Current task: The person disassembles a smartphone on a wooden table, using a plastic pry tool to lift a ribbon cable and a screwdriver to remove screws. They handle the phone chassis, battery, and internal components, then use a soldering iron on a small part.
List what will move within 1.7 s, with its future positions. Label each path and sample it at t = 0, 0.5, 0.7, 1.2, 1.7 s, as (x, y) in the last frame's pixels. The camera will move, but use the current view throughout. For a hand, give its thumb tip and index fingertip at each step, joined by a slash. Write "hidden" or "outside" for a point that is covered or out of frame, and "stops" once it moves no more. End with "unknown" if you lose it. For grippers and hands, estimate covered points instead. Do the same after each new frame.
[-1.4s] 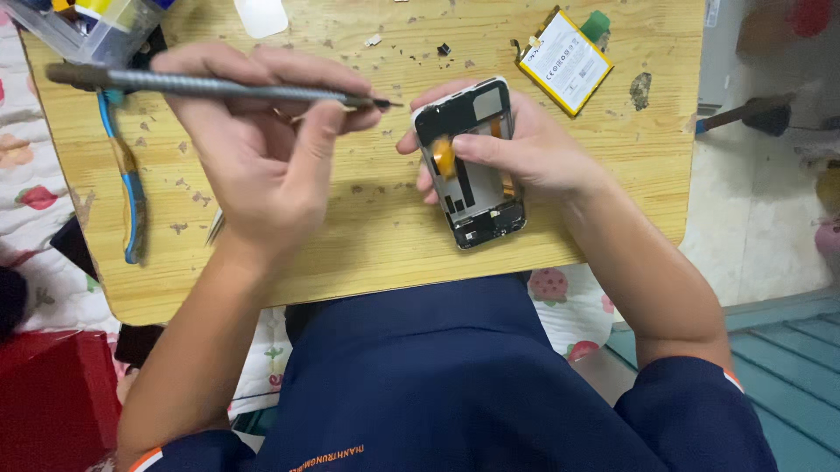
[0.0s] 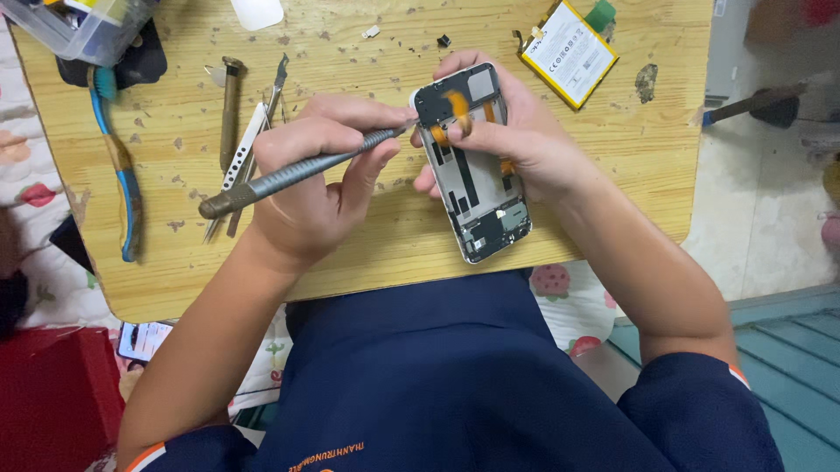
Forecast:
gray pen-shaped pry tool: (308, 168) (385, 184) (291, 136) (293, 132) (325, 130)
left hand: (389, 146)/(359, 152) (397, 149)/(401, 137) (385, 128)/(343, 115) (379, 120)/(344, 120) (393, 127)/(365, 113)
right hand: (442, 133)/(441, 79) (438, 130)/(449, 84) (431, 129)/(444, 89) (447, 123)/(447, 87) (431, 131)/(451, 97)

